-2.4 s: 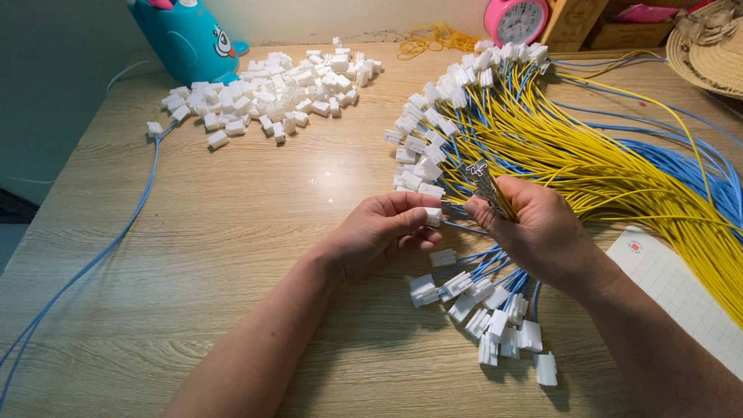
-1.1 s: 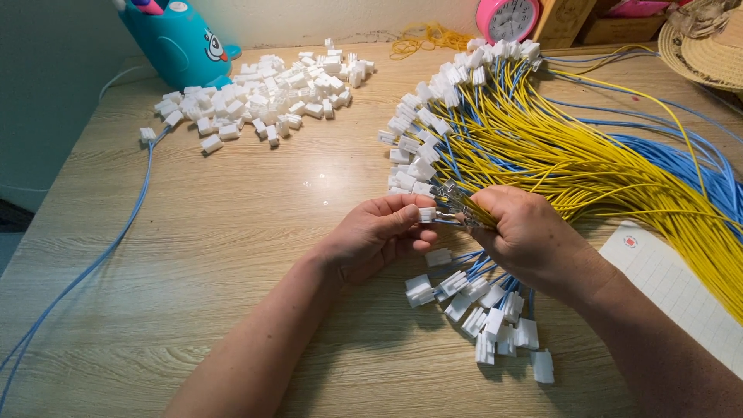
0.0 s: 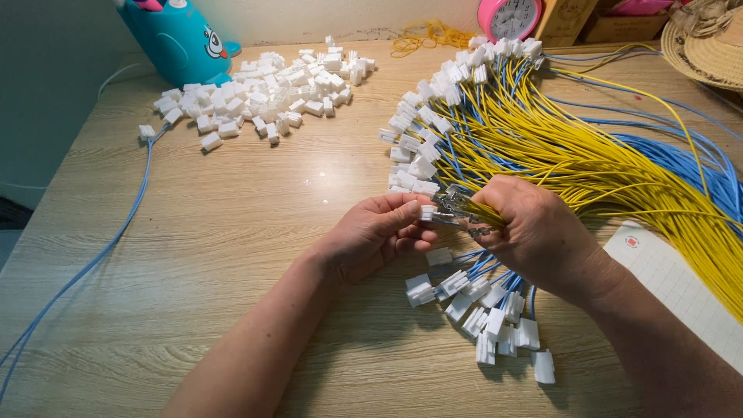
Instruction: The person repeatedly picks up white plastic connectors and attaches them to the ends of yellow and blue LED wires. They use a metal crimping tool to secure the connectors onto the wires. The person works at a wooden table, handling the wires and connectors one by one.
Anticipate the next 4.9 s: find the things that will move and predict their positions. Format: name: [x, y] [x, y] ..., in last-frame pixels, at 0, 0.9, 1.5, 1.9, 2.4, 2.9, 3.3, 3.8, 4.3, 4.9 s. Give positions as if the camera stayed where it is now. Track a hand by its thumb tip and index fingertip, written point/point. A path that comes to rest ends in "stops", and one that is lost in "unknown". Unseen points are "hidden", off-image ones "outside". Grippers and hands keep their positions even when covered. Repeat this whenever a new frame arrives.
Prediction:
bundle of yellow wires with metal terminals: [483, 212] [466, 217] [467, 210] [463, 209] [460, 207] [433, 148] [404, 122] [417, 158] [425, 161] [447, 145]
left hand: [416, 204]/[432, 205] [417, 201]/[426, 199] [423, 202]/[431, 199] [428, 199]/[434, 197] [415, 197]/[412, 189] [442, 250]/[445, 232] [386, 184]/[392, 174] [397, 183]/[400, 173] [398, 181]/[402, 178] [387, 170]/[395, 163]
right hand: [473, 222]/[469, 214] [467, 229]/[458, 207] [461, 222]/[450, 206] [464, 219]/[450, 208] [437, 214]/[450, 234] [413, 152]/[422, 175] [383, 120]/[390, 138] [395, 162]/[415, 190] [407, 166]/[419, 188] [424, 163]/[429, 166]

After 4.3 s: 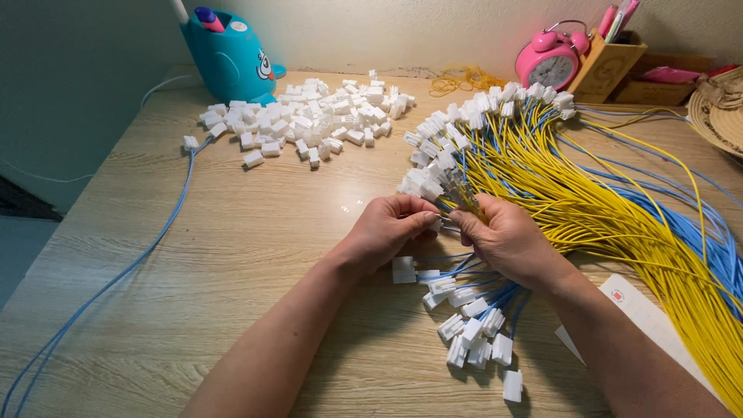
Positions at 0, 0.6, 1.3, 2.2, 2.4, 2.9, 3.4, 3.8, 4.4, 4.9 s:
bundle of yellow wires with metal terminals: [469, 203] [491, 191] [488, 186] [472, 192] [469, 194] [504, 177] [475, 197] [483, 187] [483, 191] [479, 193]
white connector on blue wires: [434, 222] [431, 209] [437, 194] [441, 197] [443, 201] [443, 198] [457, 202] [445, 198] [428, 217] [428, 217]
left hand: [435, 217]/[438, 214] [424, 205]/[432, 199] [429, 188]/[436, 182] [433, 190]/[439, 183] [436, 194]/[442, 186] [441, 192]/[449, 186] [461, 190]/[462, 186] [444, 191]/[451, 191] [413, 263]/[412, 240] [404, 281]/[408, 252]
right hand: [451, 206]/[460, 229] [468, 205]/[471, 208] [478, 192]/[485, 201] [456, 196]/[464, 206] [456, 196]/[459, 204] [479, 185]/[480, 196] [451, 215]/[461, 222] [465, 199]/[469, 213] [461, 204]/[467, 213] [462, 206]/[467, 216]

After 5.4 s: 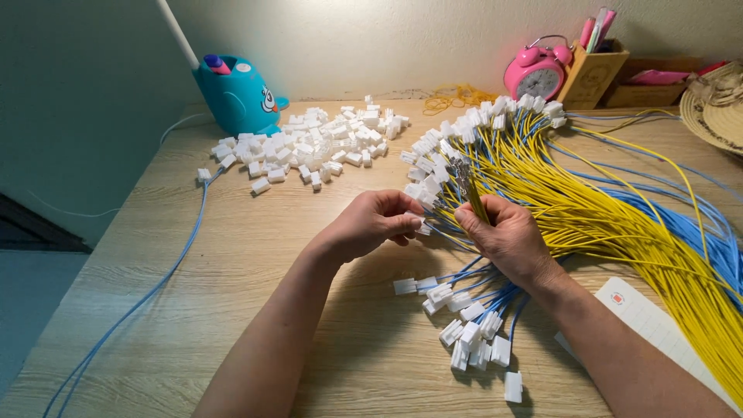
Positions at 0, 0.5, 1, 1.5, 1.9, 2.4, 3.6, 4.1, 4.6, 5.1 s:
bundle of yellow wires with metal terminals: [476, 203] [479, 207] [479, 212] [472, 218] [478, 214] [467, 221] [465, 219] [470, 212] [472, 214] [500, 196]
white connector on blue wires: [418, 219] [426, 213] [426, 210] [426, 211] [427, 213] [427, 212] [435, 217] [441, 207] [450, 217] [412, 239]
left hand: [421, 224]/[422, 217] [424, 196]/[430, 208] [419, 188]/[431, 205] [417, 192]/[429, 205] [418, 194]/[431, 205] [418, 192]/[429, 203] [432, 197]/[439, 206] [433, 192]/[442, 194] [441, 213]/[449, 204] [424, 205]/[427, 194]
right hand: [459, 214]/[462, 219] [460, 217]/[463, 220] [459, 221]/[467, 224] [458, 222]/[466, 231] [461, 223]/[473, 231] [459, 226]/[465, 234] [457, 224]/[465, 235] [457, 215]/[464, 225] [461, 216]/[468, 232] [474, 204]/[473, 208]

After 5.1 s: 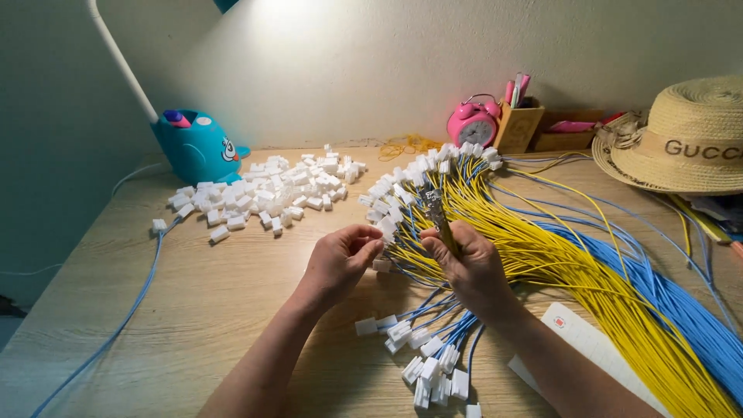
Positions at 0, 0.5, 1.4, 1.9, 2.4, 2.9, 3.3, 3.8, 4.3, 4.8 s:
bundle of yellow wires with metal terminals: [446, 232] [430, 244] [426, 244] [428, 243] [436, 240] [429, 244] [424, 245] stops
white connector on blue wires: [366, 326] [366, 326] [366, 326] [366, 326] [366, 326] [366, 326] [376, 313] [366, 257] [371, 257] [376, 249]
left hand: [381, 243]/[383, 233] [368, 244]/[372, 235] [392, 239]/[394, 236] [398, 253]/[403, 242] [392, 246]/[398, 239] [376, 272]/[377, 261] [369, 318]/[370, 304] [373, 262]/[383, 247] [371, 260]/[375, 257] [369, 247]/[383, 241]
right hand: [423, 241]/[423, 244] [408, 254]/[418, 267] [405, 255]/[411, 267] [407, 254]/[412, 276] [411, 246]/[416, 263] [413, 256]/[419, 260] [412, 256]/[417, 263] stops

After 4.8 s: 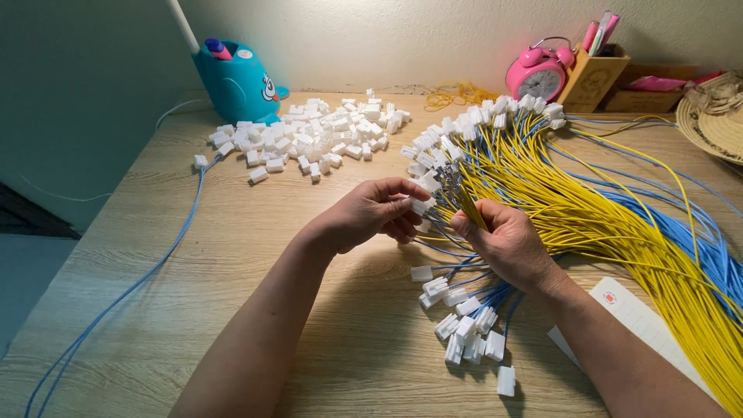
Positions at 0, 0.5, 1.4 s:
right hand: [454, 220]/[457, 227] [459, 217]/[462, 224] [463, 219]/[473, 228]

